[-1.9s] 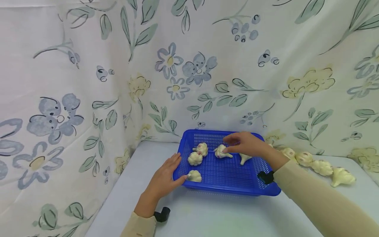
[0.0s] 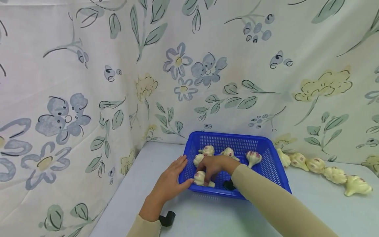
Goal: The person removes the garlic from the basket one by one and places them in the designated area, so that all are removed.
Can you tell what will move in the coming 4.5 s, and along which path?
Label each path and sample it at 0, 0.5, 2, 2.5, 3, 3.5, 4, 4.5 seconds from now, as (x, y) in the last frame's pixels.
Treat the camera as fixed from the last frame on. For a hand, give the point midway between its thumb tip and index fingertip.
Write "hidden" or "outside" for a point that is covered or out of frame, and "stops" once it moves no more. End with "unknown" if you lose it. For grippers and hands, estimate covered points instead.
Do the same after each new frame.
garlic bulb: (201, 178) (200, 180) (220, 156) (265, 141) (306, 147) (315, 158) (303, 167) (298, 171)
right hand: (200, 182) (196, 182) (220, 155) (269, 139) (309, 146) (318, 157) (307, 167) (302, 170)

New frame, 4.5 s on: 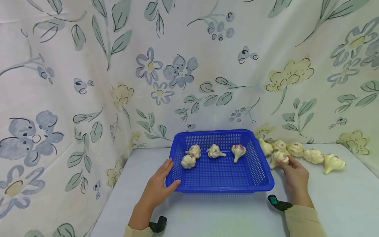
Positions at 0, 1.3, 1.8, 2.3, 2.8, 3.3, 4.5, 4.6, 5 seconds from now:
right hand: (283, 158) (282, 159) (282, 158) (282, 158) (284, 158) (296, 150) (217, 115) (211, 116) (193, 129)

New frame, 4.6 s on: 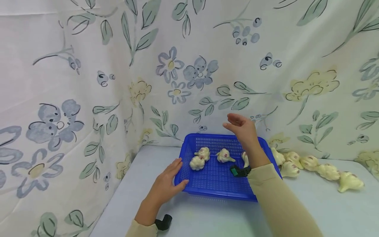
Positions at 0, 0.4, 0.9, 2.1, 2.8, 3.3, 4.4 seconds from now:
garlic bulb: (197, 163) (197, 163) (197, 163) (196, 169) (198, 172) (196, 172) (194, 165)
right hand: (226, 119) (206, 131) (194, 154) (194, 172) (195, 174) (194, 172) (193, 165)

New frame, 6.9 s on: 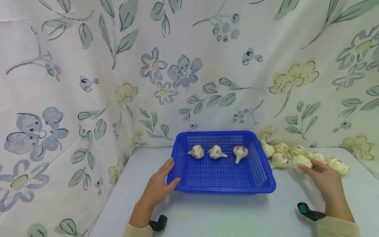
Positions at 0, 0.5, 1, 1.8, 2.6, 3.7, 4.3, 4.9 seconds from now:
right hand: (310, 162) (305, 164) (303, 164) (301, 164) (301, 163) (300, 141) (237, 119) (214, 136)

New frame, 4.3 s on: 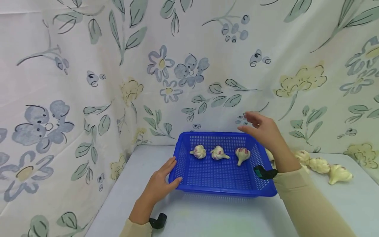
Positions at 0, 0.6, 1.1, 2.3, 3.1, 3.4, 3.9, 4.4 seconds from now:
garlic bulb: (218, 153) (218, 153) (218, 153) (219, 155) (222, 141) (246, 137) (312, 150) (325, 175)
right hand: (242, 120) (217, 137) (216, 150) (217, 156) (218, 140) (244, 134) (309, 147) (325, 174)

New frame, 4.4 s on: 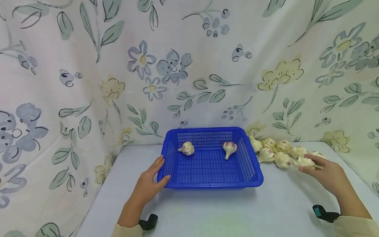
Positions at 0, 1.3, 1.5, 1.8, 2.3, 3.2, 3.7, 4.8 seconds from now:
right hand: (304, 162) (303, 166) (304, 166) (304, 165) (304, 161) (240, 128) (226, 142) (225, 150)

